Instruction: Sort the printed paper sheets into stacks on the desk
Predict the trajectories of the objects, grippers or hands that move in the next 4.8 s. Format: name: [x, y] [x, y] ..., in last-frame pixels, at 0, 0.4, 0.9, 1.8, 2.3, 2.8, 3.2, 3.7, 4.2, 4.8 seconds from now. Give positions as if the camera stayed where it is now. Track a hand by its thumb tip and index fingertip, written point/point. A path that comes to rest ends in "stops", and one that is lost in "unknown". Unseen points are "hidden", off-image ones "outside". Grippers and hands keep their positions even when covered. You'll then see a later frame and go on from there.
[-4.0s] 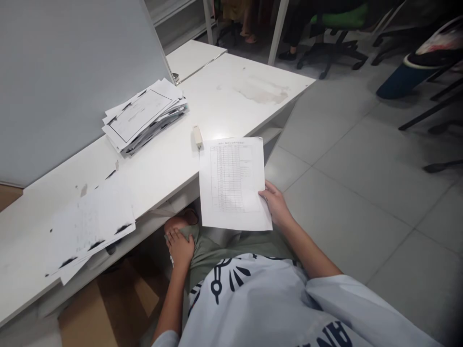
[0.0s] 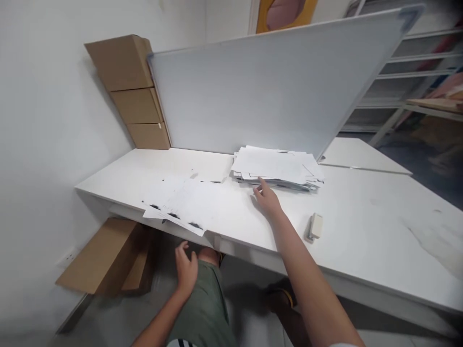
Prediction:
sheet with black edge smudges: [184, 203] [186, 202] [248, 265] [273, 236] [277, 244] [278, 239] [272, 245] stops
small cream stapler: [315, 227] [315, 227] [315, 227] [315, 227] [315, 227] [315, 227] [315, 227] [317, 231] [320, 236] [315, 237]
left hand: [191, 249]/[188, 238] [200, 226]/[205, 212] [213, 277]/[218, 258] [178, 244]/[180, 241] [174, 239]/[186, 231] [204, 266]/[209, 261] [209, 265]/[213, 265] stops
right hand: [255, 188]/[257, 176] [252, 209]/[254, 196] [307, 316]/[296, 295] [311, 279]/[312, 255] [342, 278]/[328, 254] [349, 261]/[333, 241] [338, 239]/[334, 224] [307, 230]/[311, 222] [309, 231]/[314, 238] [307, 232]/[310, 238]

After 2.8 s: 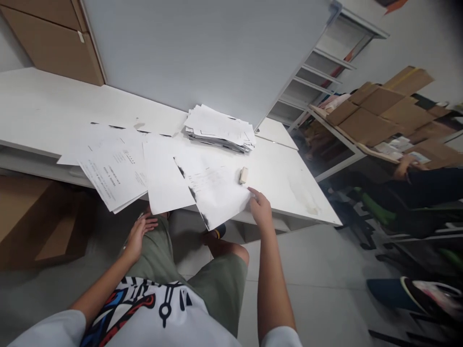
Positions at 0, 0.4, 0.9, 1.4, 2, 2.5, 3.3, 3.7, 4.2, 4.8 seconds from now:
sheet with black edge smudges: [213, 189] [208, 194] [208, 194] [208, 194] [208, 194] [208, 191] [194, 145] [207, 112] [211, 127] [224, 124]
mostly blank sheet with faint line of print: [165, 175] [165, 175] [165, 175] [165, 175] [165, 175] [165, 175] [165, 175] [165, 175] [165, 175] [218, 188]
small cream stapler: [243, 175] [243, 175] [240, 182] [241, 184] [238, 186] [239, 181] stops
left hand: [144, 217]/[150, 215] [150, 216]/[154, 218] [151, 216]/[154, 219] [152, 217]/[156, 218] [151, 217]/[155, 219] [150, 220]/[155, 222] [161, 225]/[164, 229] [163, 226]/[167, 233] [169, 233]/[171, 237] [164, 229]/[170, 233]
right hand: [253, 198]/[248, 189] [251, 185]/[250, 176] [234, 181]/[238, 175] [235, 181]/[237, 185] [234, 182]/[234, 186] [202, 206]/[197, 190] [201, 164]/[194, 145] [209, 139]/[201, 128] [201, 147]/[206, 134] [221, 206]/[219, 204]

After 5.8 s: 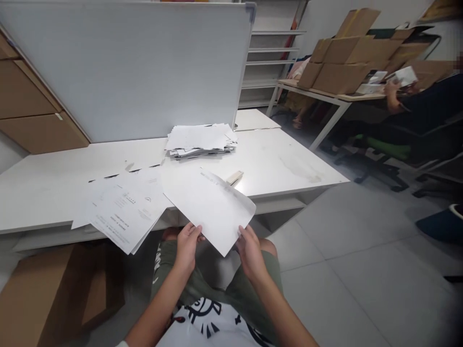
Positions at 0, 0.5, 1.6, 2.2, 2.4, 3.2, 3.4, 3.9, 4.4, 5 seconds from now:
mostly blank sheet with faint line of print: [213, 205] [207, 204] [214, 197] [214, 197] [214, 197] [212, 196] [197, 179] [175, 123] [199, 143] [202, 145]
left hand: [205, 224]/[203, 222] [201, 225]/[199, 224] [178, 245]/[174, 238] [184, 254]/[183, 244] [185, 255]/[185, 246] [191, 263]/[196, 253] [194, 263]/[199, 255] [194, 259]/[200, 257] [199, 265]/[203, 261] [195, 265]/[199, 262]
right hand: [242, 223]/[242, 215] [237, 204]/[236, 194] [237, 187]/[230, 184] [236, 194]/[229, 183] [235, 193]/[228, 182] [204, 207]/[202, 201] [200, 172]/[202, 170] [184, 133]/[182, 130] [203, 139]/[203, 132] [188, 155]/[192, 155]

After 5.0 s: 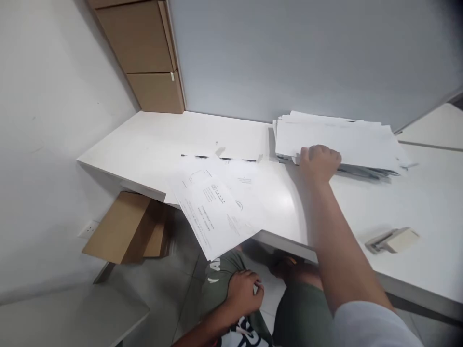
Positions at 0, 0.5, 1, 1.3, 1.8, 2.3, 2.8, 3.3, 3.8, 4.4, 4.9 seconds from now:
mostly blank sheet with faint line of print: [336, 143] [349, 134] [349, 134] [349, 134] [349, 134] [349, 134] [349, 134] [349, 134] [349, 134] [349, 134] hidden
certificate sheet with bold heading: [218, 210] [218, 210] [223, 197] [272, 188] [302, 232] [362, 245] [363, 239] [363, 239] [371, 246] [426, 99] [347, 142]
small cream stapler: [394, 241] [394, 241] [394, 241] [394, 241] [394, 241] [394, 241] [406, 227] [398, 226] [390, 232] stops
left hand: [260, 288]/[265, 287] [256, 283]/[259, 284] [257, 284]/[257, 284] [254, 279]/[256, 280] [252, 269]/[256, 271] [252, 266]/[257, 268] [253, 261]/[257, 263] [258, 261]/[261, 262] [254, 262]/[257, 262] [256, 271]/[258, 275] [250, 278]/[251, 275]
right hand: [302, 150]/[303, 151] [296, 162]/[286, 161] [240, 217]/[251, 204] [290, 221]/[297, 201] [352, 254]/[344, 237] [453, 273]/[443, 258] [413, 258]/[393, 234] [408, 253]/[376, 236] [370, 267]/[365, 242] [412, 161]/[391, 131] [293, 186]/[284, 168]

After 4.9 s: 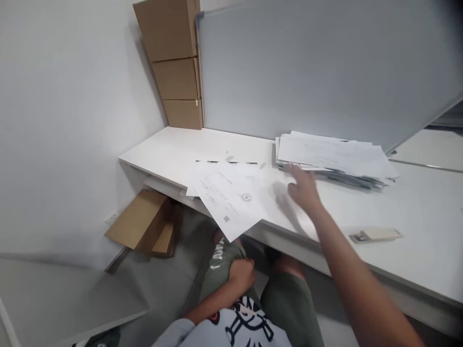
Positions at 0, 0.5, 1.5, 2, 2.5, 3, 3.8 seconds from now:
sheet with QR code and round stamp: [231, 201] [254, 216] [325, 237] [316, 225] [326, 224] stops
small cream stapler: [376, 234] [376, 234] [376, 234] [376, 234] [376, 234] [374, 241] [358, 229]
left hand: [251, 273]/[253, 272] [258, 271]/[262, 272] [258, 270]/[261, 271] [258, 265]/[261, 268] [260, 270]/[263, 272] [259, 271]/[263, 272] [275, 294]/[274, 292]
right hand: [291, 187]/[284, 172] [303, 248]/[283, 232] [369, 293]/[370, 266] [345, 270]/[364, 249] [365, 265]/[365, 239] [367, 236]/[376, 240] [354, 224]/[355, 228]

